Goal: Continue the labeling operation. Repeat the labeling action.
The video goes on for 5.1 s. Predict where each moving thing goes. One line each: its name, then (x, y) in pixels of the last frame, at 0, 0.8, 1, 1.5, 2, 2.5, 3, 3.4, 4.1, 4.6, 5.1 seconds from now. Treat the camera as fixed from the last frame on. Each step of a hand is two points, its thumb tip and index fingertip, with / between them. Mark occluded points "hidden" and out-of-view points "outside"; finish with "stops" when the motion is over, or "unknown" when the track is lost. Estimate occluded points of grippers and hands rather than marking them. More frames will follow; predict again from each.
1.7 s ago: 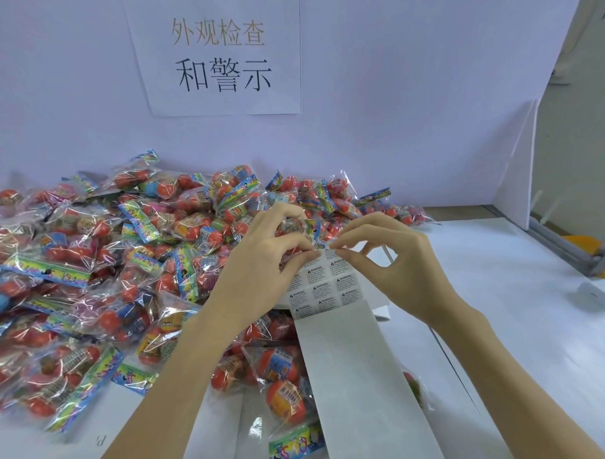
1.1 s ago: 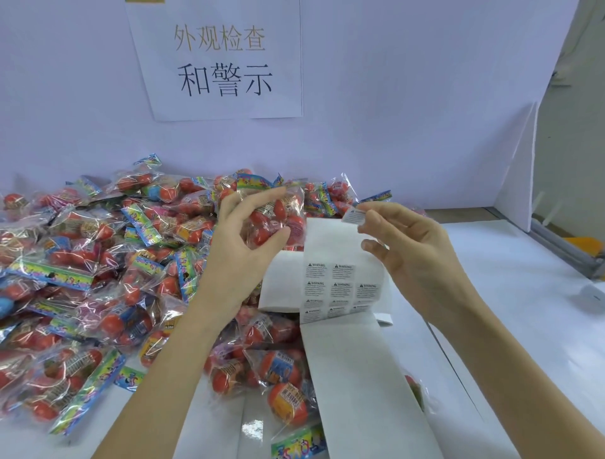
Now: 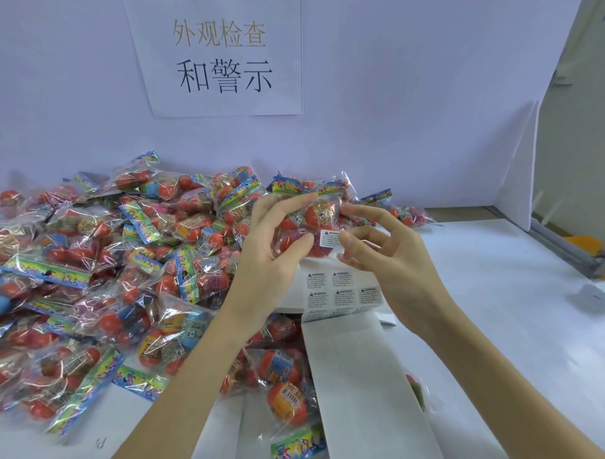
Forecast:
clear bag of red toy eggs: (306, 220) (311, 217) (314, 218) (307, 243) (313, 256) (297, 240) (302, 251) (574, 119) hidden hidden hidden
small white warning sticker: (330, 238) (332, 236) (335, 238) (324, 259) (342, 240) (318, 225) (331, 241) hidden hidden hidden hidden
left hand: (309, 239)/(318, 200) (322, 240)/(313, 196) (320, 243)/(311, 195) (318, 222)/(287, 184) (294, 211)/(290, 238) (264, 204)/(269, 231) (281, 207)/(281, 232) (250, 202)/(275, 224) (301, 258)/(292, 249) (288, 252)/(290, 258) (295, 255)/(292, 253)
right hand: (341, 235)/(342, 210) (341, 230)/(336, 232) (347, 226)/(343, 249) (318, 254)/(328, 250) (354, 231)/(337, 244) (322, 259)/(314, 244) (319, 253)/(314, 277) (473, 164)/(441, 143) (362, 263)/(346, 269) stops

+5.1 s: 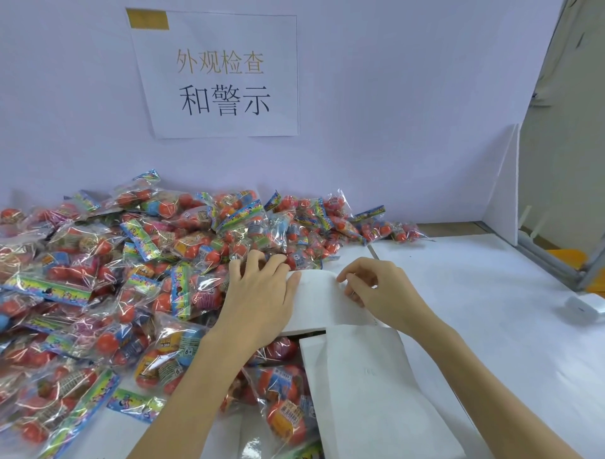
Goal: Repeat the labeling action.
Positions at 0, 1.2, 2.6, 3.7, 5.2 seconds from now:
clear bag of red toy eggs: (268, 257) (324, 274) (323, 250) (314, 269) (321, 257)
left hand: (292, 271)/(289, 269) (319, 255)/(309, 239) (314, 257)/(314, 253) (305, 246)/(308, 243) (313, 263)/(313, 243)
right hand: (357, 277)/(342, 284) (340, 249)/(337, 258) (338, 246)/(329, 242) (343, 253)/(332, 249) (350, 240)/(332, 243)

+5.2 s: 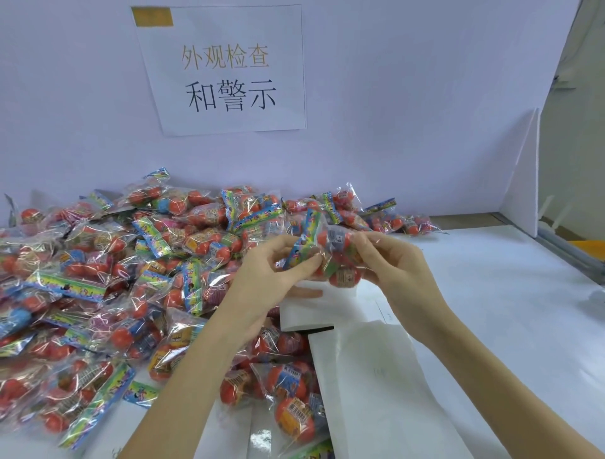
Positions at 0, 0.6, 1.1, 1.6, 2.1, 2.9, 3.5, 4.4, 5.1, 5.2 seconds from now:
long white warning-label strip: (369, 346) (369, 346) (369, 346) (369, 346) (369, 346) (369, 346) (369, 346) (361, 334) (345, 326) (347, 324)
clear bag of red toy eggs: (329, 252) (317, 262) (300, 259) (327, 254) (313, 231) (325, 231) (303, 241) (317, 246) (282, 232) (275, 224)
left hand: (320, 258)/(321, 238) (289, 224)/(290, 241) (267, 234)/(276, 251) (287, 221)/(293, 236) (315, 247)/(290, 199) (314, 244)/(307, 218) (312, 237)/(308, 236) (349, 362)/(355, 287) (312, 241)/(312, 271) (325, 258)/(318, 257)
right hand: (358, 234)/(340, 237) (354, 236)/(327, 246) (329, 283)/(330, 285) (374, 254)/(347, 226) (342, 248)/(343, 222) (360, 240)/(365, 242) (339, 252)/(321, 254) (368, 259)/(375, 266) (339, 262)/(336, 237) (347, 255)/(344, 239)

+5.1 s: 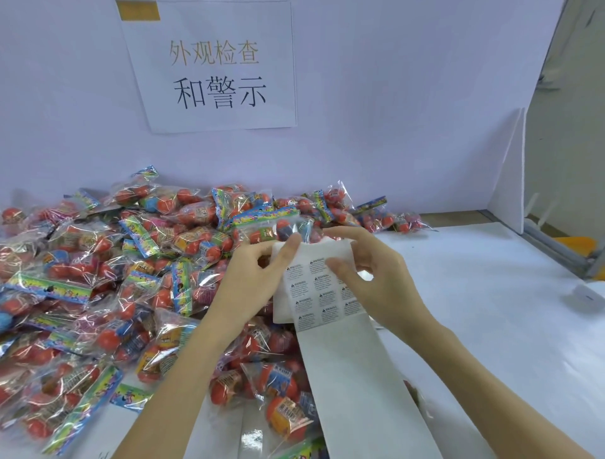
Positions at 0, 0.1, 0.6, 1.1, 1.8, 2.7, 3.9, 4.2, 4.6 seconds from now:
long white warning-label strip: (336, 324) (338, 321) (328, 320) (334, 323) (328, 324) (325, 322) (329, 355) stops
clear bag of red toy eggs: (272, 230) (265, 222) (265, 226) (272, 226) (272, 227) (269, 229) (291, 235) (293, 235) (296, 228)
small white warning sticker: hidden hidden (338, 251) (338, 253) (338, 257) (333, 240) (318, 261) (318, 260) (319, 251)
left hand: (303, 239)/(303, 269) (316, 257)/(309, 255) (289, 234)/(301, 265) (313, 249)/(311, 255) (299, 233)/(301, 269) (298, 231)/(291, 276) (306, 266)/(330, 231) (310, 254)/(327, 231) (315, 250)/(291, 189)
right hand: (330, 260)/(327, 235) (338, 253)/(335, 237) (325, 263)/(326, 234) (338, 251)/(332, 238) (321, 268)/(321, 247) (348, 237)/(341, 231) (328, 254)/(327, 254) (327, 256)/(325, 252) (320, 252)/(342, 223)

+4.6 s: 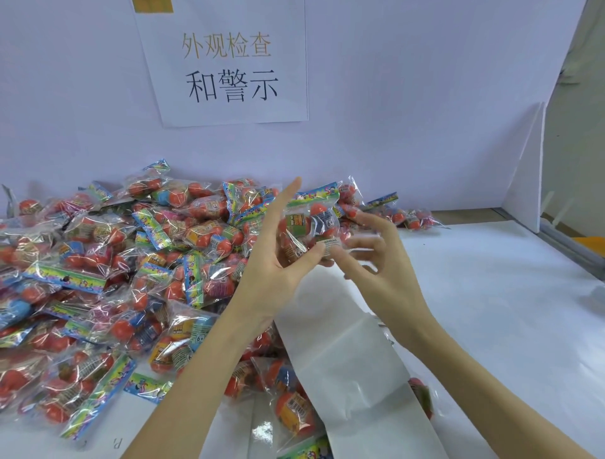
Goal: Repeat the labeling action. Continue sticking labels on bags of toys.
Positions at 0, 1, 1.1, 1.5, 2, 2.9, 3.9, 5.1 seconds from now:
clear bag of red toy eggs: (308, 222) (321, 248) (320, 240) (320, 247) (318, 228) hidden hidden hidden
clear bag of red toy eggs: hidden hidden hidden hidden hidden (264, 238) (337, 248) (338, 252)
small white warning sticker: (331, 246) (349, 246) (346, 234) (340, 231) (341, 206) hidden hidden hidden
left hand: (326, 245)/(304, 183) (313, 237)/(305, 231) (308, 233)/(296, 233) (291, 212)/(294, 241) (293, 225)/(295, 224) (264, 240)/(267, 231) (318, 228)/(321, 226) (312, 244)/(312, 245)
right hand: (332, 247)/(354, 218) (365, 234)/(350, 226) (363, 234)/(349, 238) (357, 231)/(348, 241) (355, 238)/(350, 232) (403, 207)/(374, 195) (342, 246)/(334, 234) (381, 214)/(350, 218)

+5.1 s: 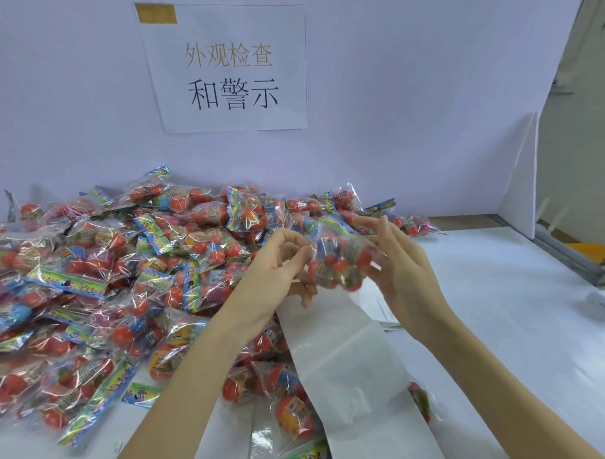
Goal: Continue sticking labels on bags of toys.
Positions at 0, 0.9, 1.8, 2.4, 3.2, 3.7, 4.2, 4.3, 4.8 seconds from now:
clear bag of red toy eggs: (337, 257) (323, 262) (313, 250) (327, 228) (319, 240) (317, 261) (309, 248) (312, 248) (314, 275)
left hand: (312, 249)/(311, 250) (321, 242)/(314, 240) (284, 223)/(280, 238) (315, 251)/(294, 209) (312, 251)/(306, 234) (295, 228)/(281, 268) (278, 225)/(280, 260) (278, 227)/(283, 248) (308, 233)/(316, 236)
right hand: (379, 221)/(349, 225) (350, 243)/(336, 244) (352, 239)/(331, 237) (359, 240)/(355, 233) (359, 235)/(350, 219) (352, 243)/(337, 245) (335, 263)/(332, 251) (340, 259)/(333, 253) (345, 256)/(329, 252)

